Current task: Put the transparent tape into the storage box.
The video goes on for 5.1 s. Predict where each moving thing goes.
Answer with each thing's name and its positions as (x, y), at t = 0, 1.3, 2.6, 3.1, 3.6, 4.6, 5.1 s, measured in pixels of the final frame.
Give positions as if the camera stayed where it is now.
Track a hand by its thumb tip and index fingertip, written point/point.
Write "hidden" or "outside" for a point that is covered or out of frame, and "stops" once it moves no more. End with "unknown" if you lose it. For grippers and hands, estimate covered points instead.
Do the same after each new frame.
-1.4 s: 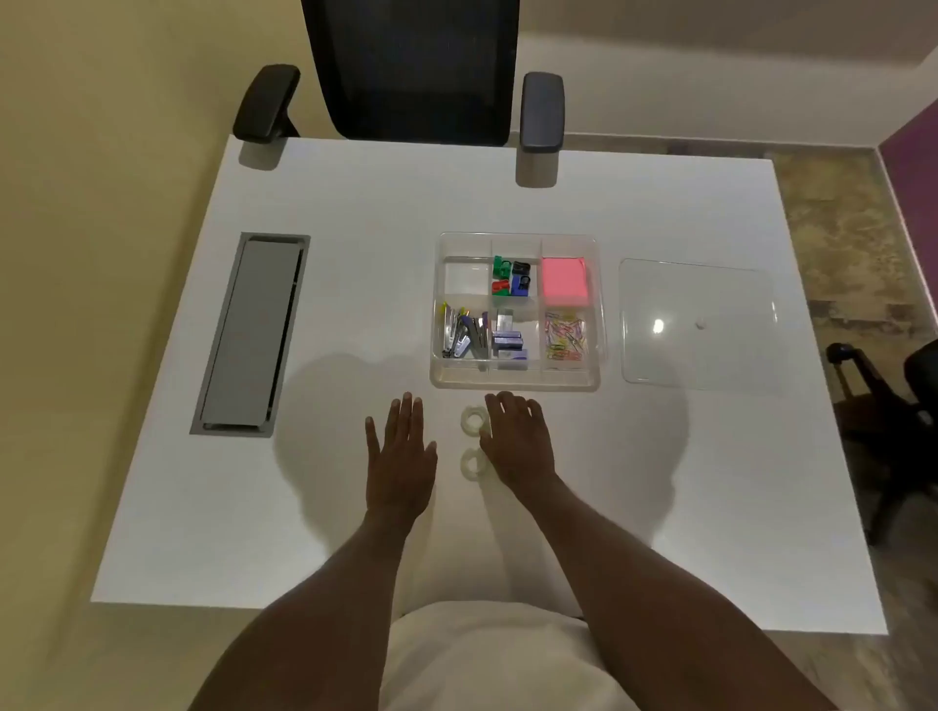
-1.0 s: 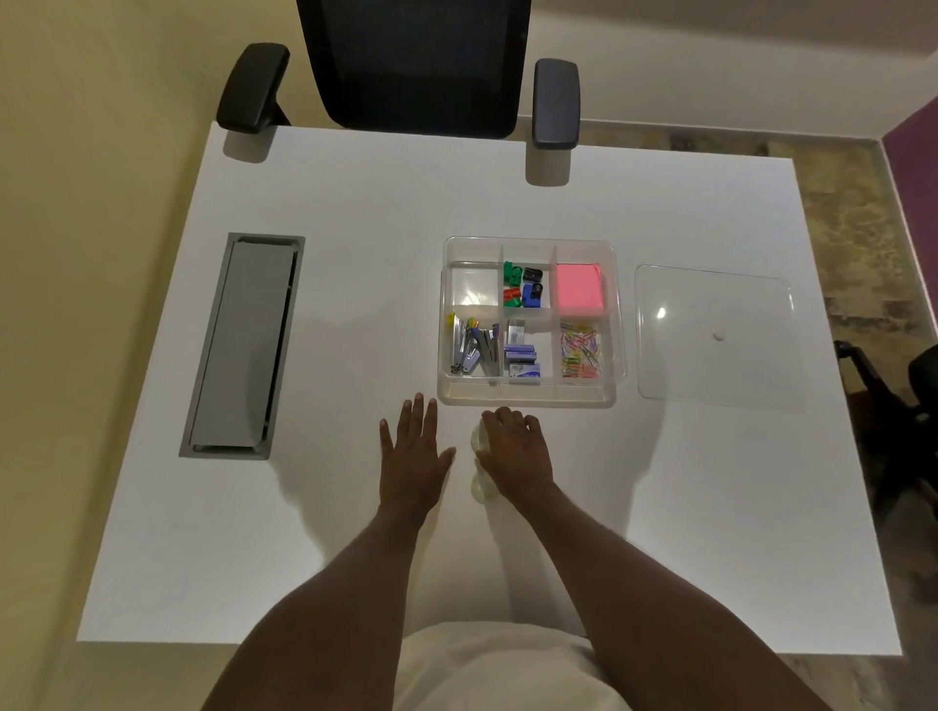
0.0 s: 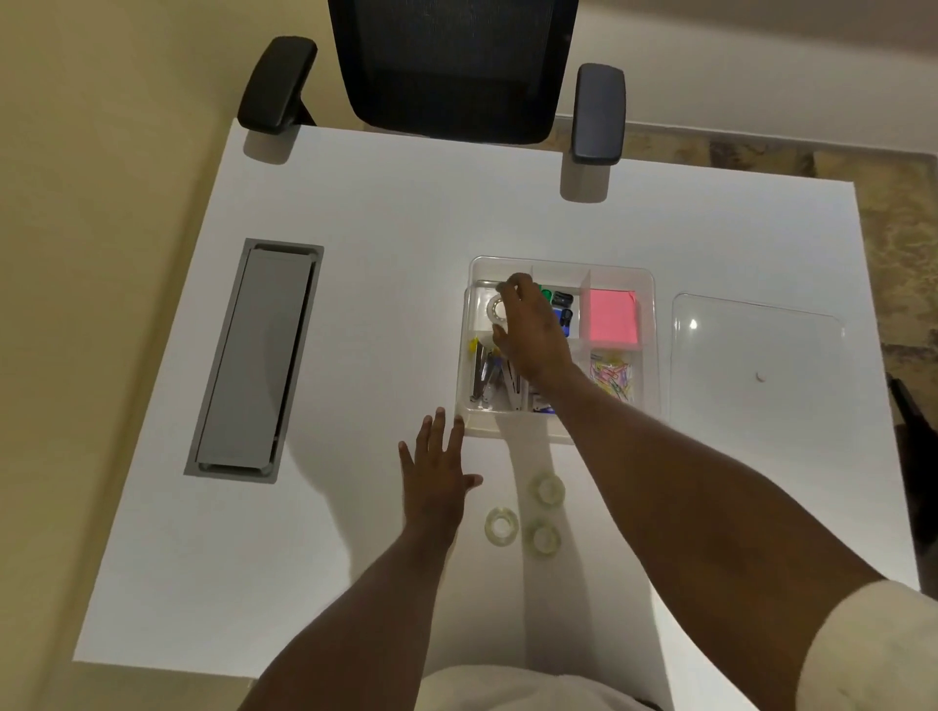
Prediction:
transparent tape roll: (547, 491) (547, 491) (513, 339) (508, 298) (513, 305) stops
transparent tape roll: (544, 538) (544, 538) (544, 538) (544, 538) (544, 538) (540, 539) (515, 444)
right hand: (500, 332)/(502, 297) (523, 427)/(523, 406) (507, 360)/(515, 323) (518, 305)/(513, 286) (528, 336)/(520, 309) (535, 566)/(535, 525) (503, 459)/(514, 418)

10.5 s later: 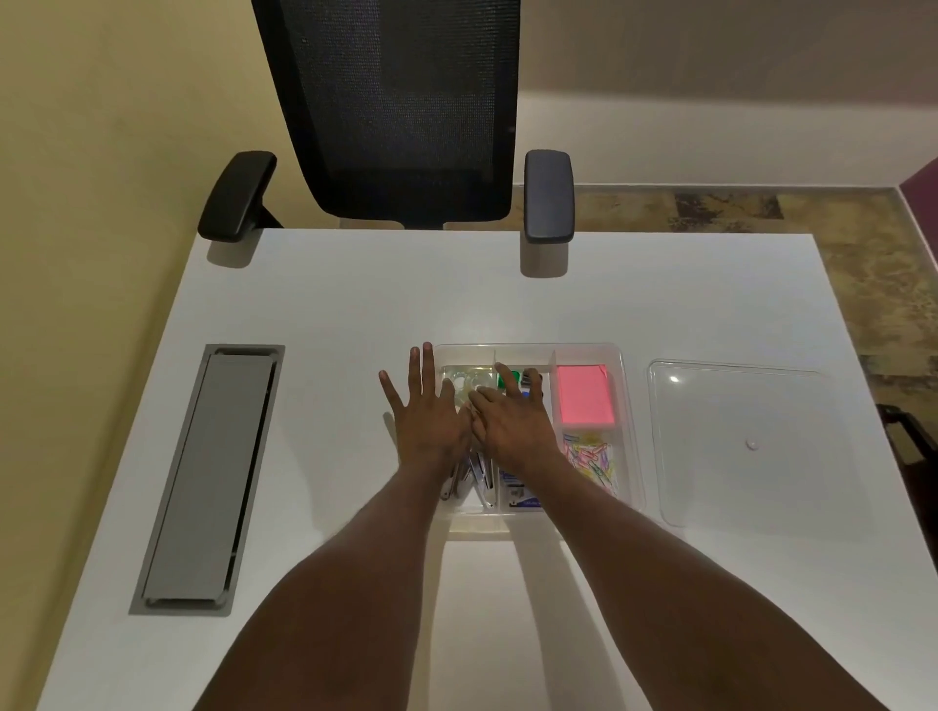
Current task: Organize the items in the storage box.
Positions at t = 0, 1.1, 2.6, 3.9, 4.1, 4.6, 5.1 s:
transparent tape roll: (457, 381) (481, 373) (470, 383) stops
left hand: (467, 400)/(446, 382) (466, 387)/(465, 369) (453, 412)/(454, 410) (458, 384)/(460, 384) (474, 388)/(461, 381) (480, 394)/(470, 391) (477, 404)/(463, 400)
right hand: (469, 411)/(479, 405) (479, 413)/(486, 397) (481, 431)/(482, 416) (475, 434)/(482, 393) (474, 435)/(485, 393) (472, 460)/(485, 417) (460, 476)/(476, 431)

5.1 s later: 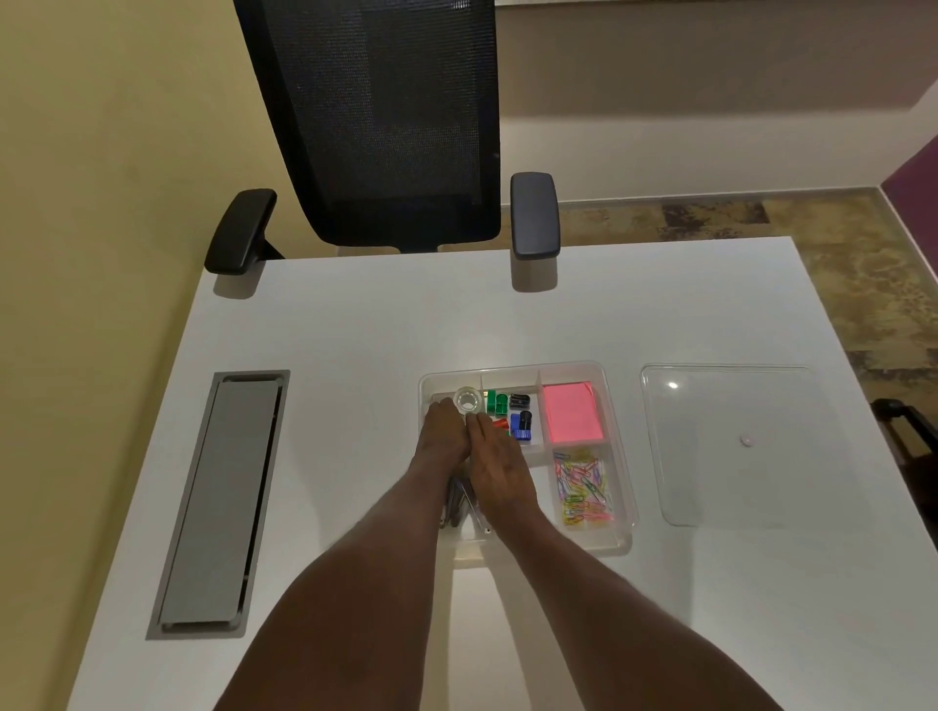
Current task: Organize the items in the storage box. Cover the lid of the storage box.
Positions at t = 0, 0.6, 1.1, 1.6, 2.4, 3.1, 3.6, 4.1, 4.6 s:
clear plastic lid: (746, 441) (746, 441) (746, 441) (746, 441) (746, 441) (748, 450) (769, 411) (660, 399) (554, 453)
left hand: (477, 416)/(463, 414) (464, 476)/(450, 449) (463, 578)/(465, 517) (578, 598)/(566, 539) (697, 488)/(683, 446) (682, 449)/(648, 430) (659, 413)/(650, 392) (520, 413)/(515, 408) (393, 483)/(404, 469)
right hand: (463, 487)/(477, 442) (485, 519)/(494, 476) (547, 625)/(552, 570) (690, 620)/(693, 565) (835, 477)/(836, 449) (851, 453)/(860, 433) (931, 413)/(908, 405) (837, 390)/(819, 384) (729, 438)/(721, 442)

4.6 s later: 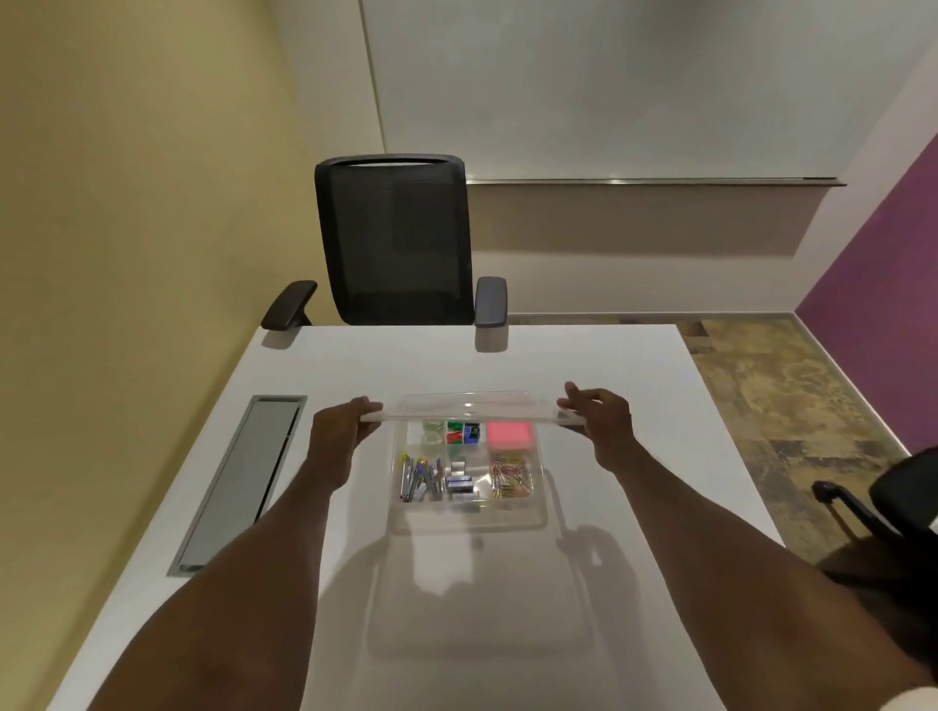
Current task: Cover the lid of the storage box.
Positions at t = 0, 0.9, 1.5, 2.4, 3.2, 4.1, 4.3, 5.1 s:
clear plastic lid: (472, 410) (470, 441) (466, 445) (484, 480) (487, 482) stops
clear compartment storage box: (466, 466) (466, 466) (466, 466) (482, 487) stops
left hand: (370, 410)/(378, 409) (399, 443)/(394, 442) (399, 448)/(393, 447) (418, 455)/(399, 458) (464, 444)/(454, 406) (523, 462)/(509, 417) (522, 464)/(510, 419) (464, 504)/(456, 473)
right hand: (567, 392)/(571, 404) (541, 436)/(544, 436) (534, 434)/(538, 435) (551, 458)/(567, 457) (519, 448)/(538, 418) (529, 481)/(540, 453) (533, 494)/(544, 466) (530, 487)/(545, 466)

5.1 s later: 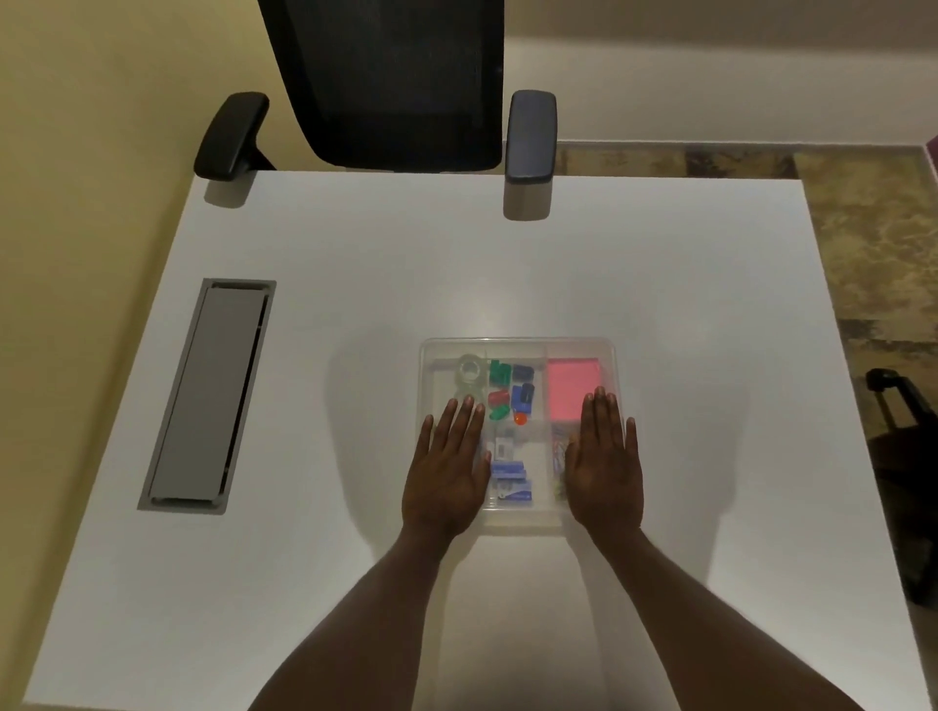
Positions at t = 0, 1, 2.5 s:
clear plastic lid: (520, 421) (521, 432) (522, 332)
clear compartment storage box: (519, 432) (522, 444) (522, 344)
left hand: (486, 451)/(475, 409) (516, 519)/(506, 456) (504, 398)/(502, 350)
right hand: (574, 438)/(594, 404) (515, 522)/(525, 463) (523, 423)/(528, 377)

